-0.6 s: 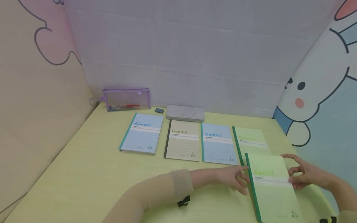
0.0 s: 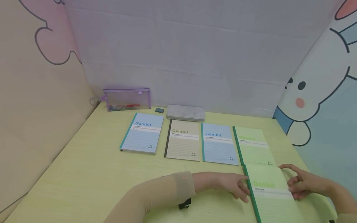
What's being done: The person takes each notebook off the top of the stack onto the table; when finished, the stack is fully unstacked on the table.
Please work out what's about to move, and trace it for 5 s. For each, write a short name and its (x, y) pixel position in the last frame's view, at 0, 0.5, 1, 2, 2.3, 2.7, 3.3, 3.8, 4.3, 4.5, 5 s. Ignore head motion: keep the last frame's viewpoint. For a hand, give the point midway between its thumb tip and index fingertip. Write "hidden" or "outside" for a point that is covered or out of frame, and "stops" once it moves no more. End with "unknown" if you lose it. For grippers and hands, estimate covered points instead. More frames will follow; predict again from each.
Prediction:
green Gambit notebook: (272, 195) (269, 199) (278, 204) stops
left hand: (247, 188) (246, 189) (245, 186) (204, 148) (183, 134) (158, 124) (136, 120) (129, 125) (130, 129) stops
right hand: (284, 178) (281, 177) (279, 165) (235, 126) (215, 122) (189, 121) (164, 126) (158, 129) (155, 133) stops

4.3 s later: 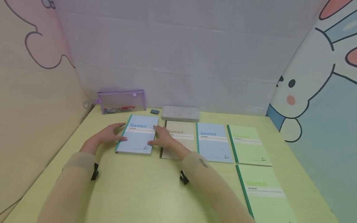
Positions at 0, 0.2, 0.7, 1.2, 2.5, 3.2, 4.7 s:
blue Gambit notebook: (138, 134) (138, 134) (138, 133) (138, 131) (154, 115) (177, 120) (215, 178)
left hand: (125, 131) (125, 131) (125, 131) (124, 127) (135, 109) (153, 113) (194, 167)
right hand: (150, 134) (150, 134) (151, 135) (152, 131) (170, 109) (196, 114) (230, 169)

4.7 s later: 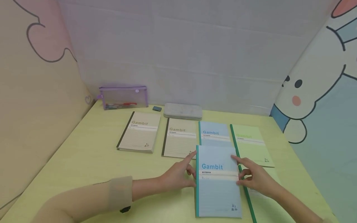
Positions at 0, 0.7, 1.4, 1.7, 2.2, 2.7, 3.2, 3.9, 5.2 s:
blue Gambit notebook: (218, 180) (224, 191) (222, 194) (223, 194) (221, 202) stops
left hand: (196, 167) (199, 177) (199, 185) (199, 184) (192, 166) (168, 143) (143, 125) (128, 122) (128, 128)
right hand: (233, 169) (235, 180) (234, 184) (234, 183) (220, 163) (198, 139) (174, 129) (155, 128) unknown

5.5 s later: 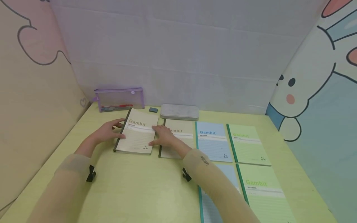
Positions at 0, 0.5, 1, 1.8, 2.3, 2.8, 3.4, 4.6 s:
beige Gambit notebook: (137, 131) (140, 128) (144, 120) (155, 121) (163, 136) (171, 158) (174, 181) (174, 190)
left hand: (125, 127) (126, 123) (127, 115) (136, 114) (142, 127) (151, 146) (157, 165) (158, 178)
right hand: (150, 135) (154, 130) (159, 121) (172, 117) (182, 130) (190, 151) (191, 173) (188, 182)

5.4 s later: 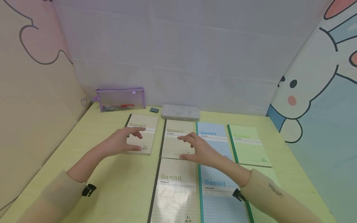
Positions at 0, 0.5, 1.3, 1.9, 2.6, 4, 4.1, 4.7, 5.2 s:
left hand: (143, 140) (130, 125) (125, 129) (124, 130) (124, 128) (119, 125) (119, 125) (116, 130) (114, 144)
right hand: (177, 148) (163, 131) (151, 135) (150, 137) (150, 137) (149, 130) (149, 130) (150, 135) (147, 153)

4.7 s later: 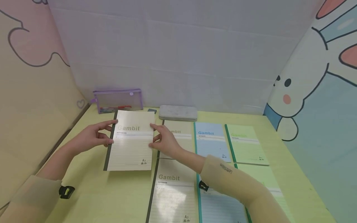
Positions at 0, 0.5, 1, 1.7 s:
beige Gambit notebook: (130, 140) (124, 159) (122, 177) (119, 188)
left hand: (114, 131) (112, 145) (111, 156) (112, 166)
right hand: (148, 135) (145, 153) (142, 168) (140, 179)

